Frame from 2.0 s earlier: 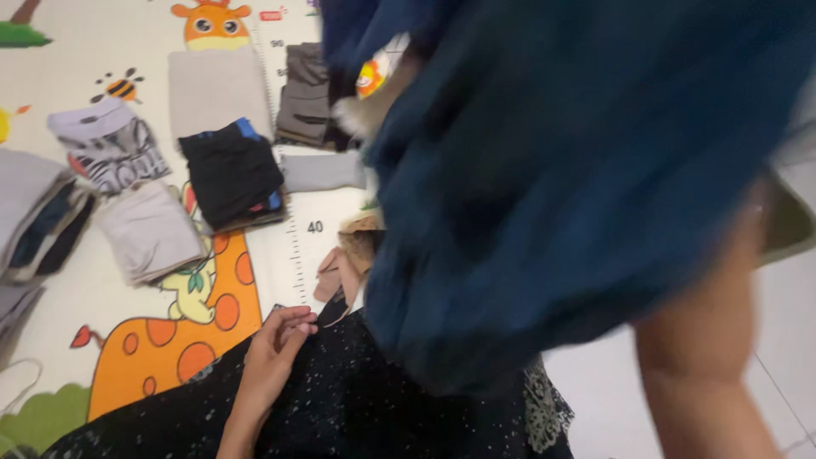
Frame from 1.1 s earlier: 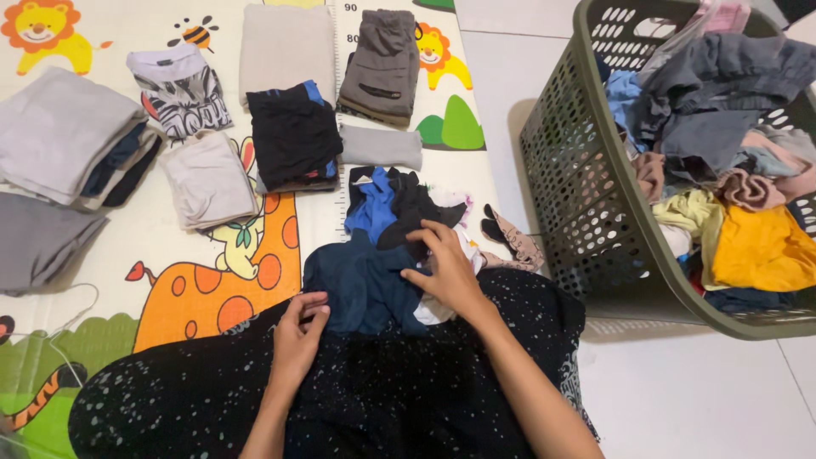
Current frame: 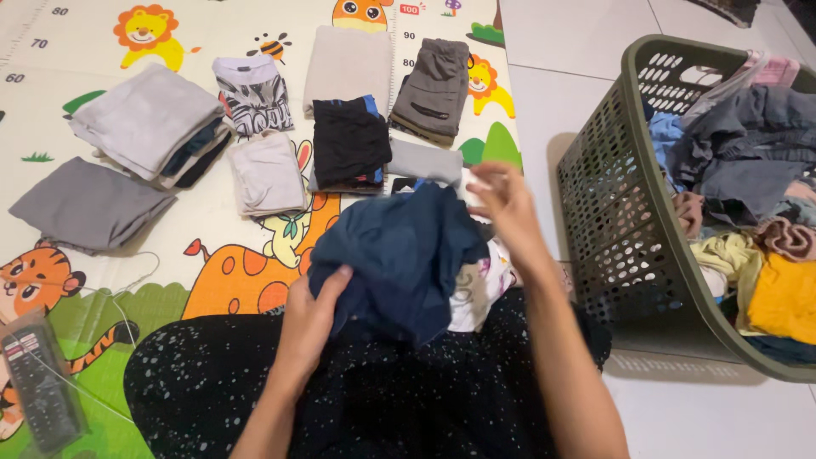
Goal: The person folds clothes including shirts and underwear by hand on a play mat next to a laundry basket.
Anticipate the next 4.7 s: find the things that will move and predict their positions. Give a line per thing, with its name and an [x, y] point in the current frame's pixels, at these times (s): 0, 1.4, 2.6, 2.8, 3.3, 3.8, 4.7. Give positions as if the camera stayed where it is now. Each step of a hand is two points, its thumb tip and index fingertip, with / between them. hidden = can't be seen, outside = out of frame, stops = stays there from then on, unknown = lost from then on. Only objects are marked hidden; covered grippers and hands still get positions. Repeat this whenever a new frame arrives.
dark teal boxer shorts: [398, 261] [396, 196] [426, 147] [443, 157] [447, 308] [428, 246] [413, 252]
left hand: [342, 273]/[350, 287] [226, 142]/[235, 126] [297, 69]/[294, 34] [307, 90]/[323, 51] [362, 384]/[373, 368] [351, 211]/[336, 212] [456, 282]/[451, 238]
right hand: [475, 181]/[474, 166] [602, 140]/[562, 119] [600, 79]/[589, 70] [644, 94]/[630, 84] [608, 344]/[601, 334] [523, 217]/[525, 201] [489, 259]/[485, 214]

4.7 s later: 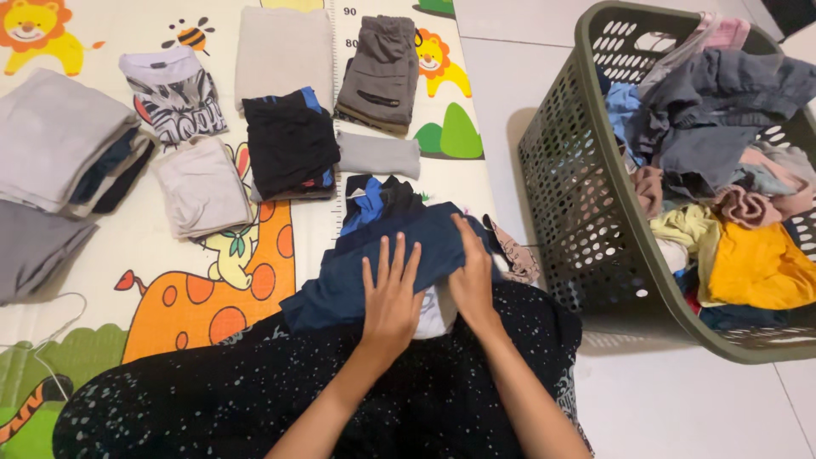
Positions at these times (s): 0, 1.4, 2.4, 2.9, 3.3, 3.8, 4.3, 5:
dark teal boxer shorts: [376, 268] [285, 348] [44, 138] [27, 120] [49, 127] [40, 132] stops
black dolphin T-shirt: [402, 198] [402, 198] [402, 198] [402, 198] [402, 198] [402, 198] [412, 253] [466, 270]
left hand: [427, 291]/[417, 245] [255, 329]/[283, 323] [92, 172]/[37, 164] [120, 139]/[88, 105] [126, 151]/[107, 122] [294, 284]/[299, 274] [323, 316]/[329, 308] [355, 288]/[336, 247]
right hand: [460, 262]/[451, 215] [377, 284]/[345, 293] [136, 134]/[128, 104] [132, 114]/[112, 94] [230, 255]/[212, 241] [364, 291]/[359, 278] [420, 286]/[413, 252] [518, 207]/[517, 200]

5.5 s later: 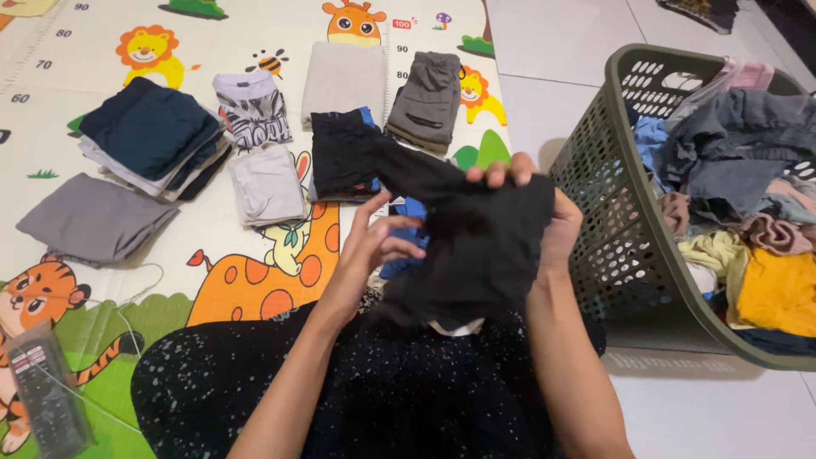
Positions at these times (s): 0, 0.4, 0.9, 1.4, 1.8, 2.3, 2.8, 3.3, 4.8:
black dolphin T-shirt: [465, 242] [439, 244] [432, 208] [437, 243] [412, 245] [416, 237] [408, 236] [411, 239] [431, 295]
left hand: [385, 229]/[391, 196] [380, 202]/[369, 189] [419, 153]/[403, 119] [436, 160]/[427, 140] [467, 347]/[460, 326] [440, 297]/[434, 300] [440, 303]/[433, 300] [435, 307]/[437, 295] [599, 458]/[593, 434]
right hand: [539, 184]/[521, 182] [519, 220]/[509, 209] [542, 211]/[576, 184] [506, 195]/[499, 158] [489, 278]/[498, 266] [509, 251]/[492, 254] [451, 280]/[451, 282] [437, 293]/[441, 291] [405, 244]/[382, 230]

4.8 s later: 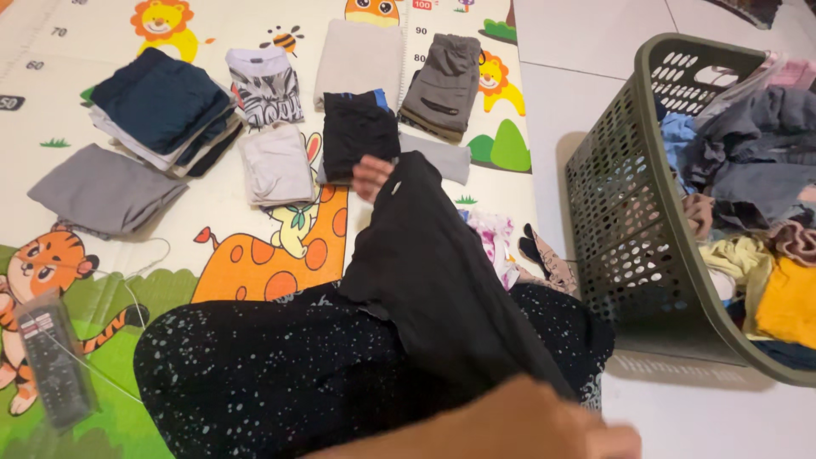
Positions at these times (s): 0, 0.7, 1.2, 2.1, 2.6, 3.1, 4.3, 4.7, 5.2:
black dolphin T-shirt: [433, 280] [388, 245] [426, 195] [433, 149] [448, 152] [398, 217] [445, 202] [467, 193] [401, 183]
left hand: [599, 451]/[594, 427] [320, 204]/[305, 223] [334, 159]/[326, 168] [412, 316]/[422, 305] [424, 117]/[416, 79] [451, 81]/[416, 74] [419, 160]/[414, 109] [377, 233]/[344, 185] [331, 122]/[292, 152]
right hand: [411, 226]/[388, 210] [436, 224]/[423, 230] [564, 84]/[486, 88] [579, 86]/outside [456, 151]/[452, 72] [468, 61]/[477, 47] [474, 174]/[465, 157] [577, 147]/[560, 124] [633, 58]/[618, 67]

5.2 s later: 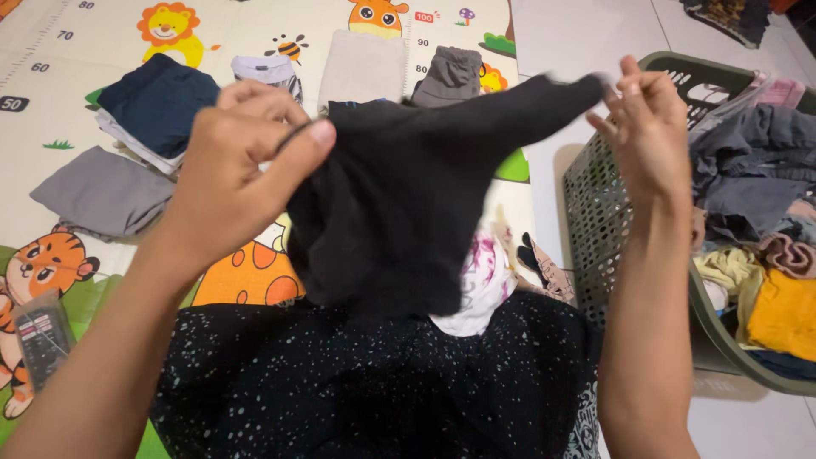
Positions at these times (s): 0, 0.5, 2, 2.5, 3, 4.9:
black dolphin T-shirt: [402, 198] [336, 219] [424, 165] [451, 174] [484, 170] [467, 122]
left hand: [336, 142]/[296, 168] [403, 110]/[337, 138] [350, 64]/[379, 76] [366, 42]/[466, 84] [408, 204]/[397, 176] [351, 52]/[336, 24]
right hand: [627, 80]/[612, 88] [422, 152]/[396, 151] [641, 67]/[603, 51] [490, 78]/[489, 66] [572, 4]/[573, 26] outside

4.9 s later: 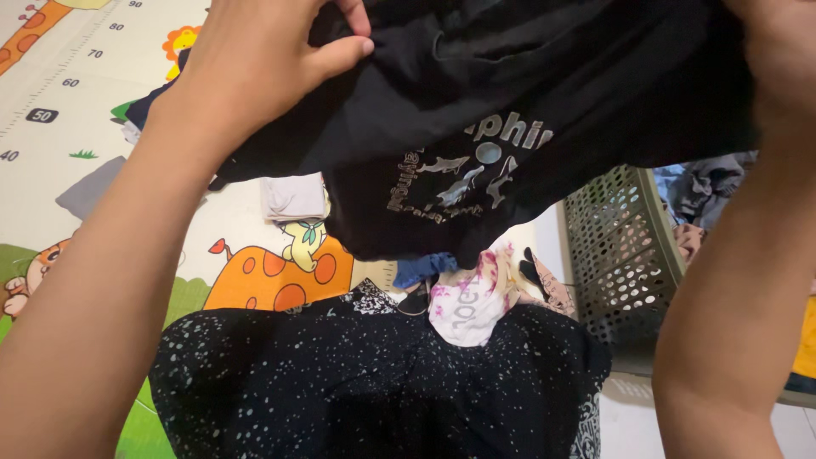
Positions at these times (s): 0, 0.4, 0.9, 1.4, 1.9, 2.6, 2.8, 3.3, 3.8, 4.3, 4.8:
black dolphin T-shirt: [472, 128] [473, 140] [424, 145] [387, 147] [365, 195] [246, 365] [239, 362] [240, 365] [231, 378] [266, 384] [238, 355]
right hand: outside/[717, 15] [696, 2]/outside [637, 19]/[644, 4] [559, 58]/[580, 67] [481, 199]/[482, 201] [375, 315]/[368, 306] [382, 305]/[380, 289] [374, 296]/[366, 275] [398, 304]/[384, 288] [439, 359]/[425, 327] [395, 293]/[386, 285]

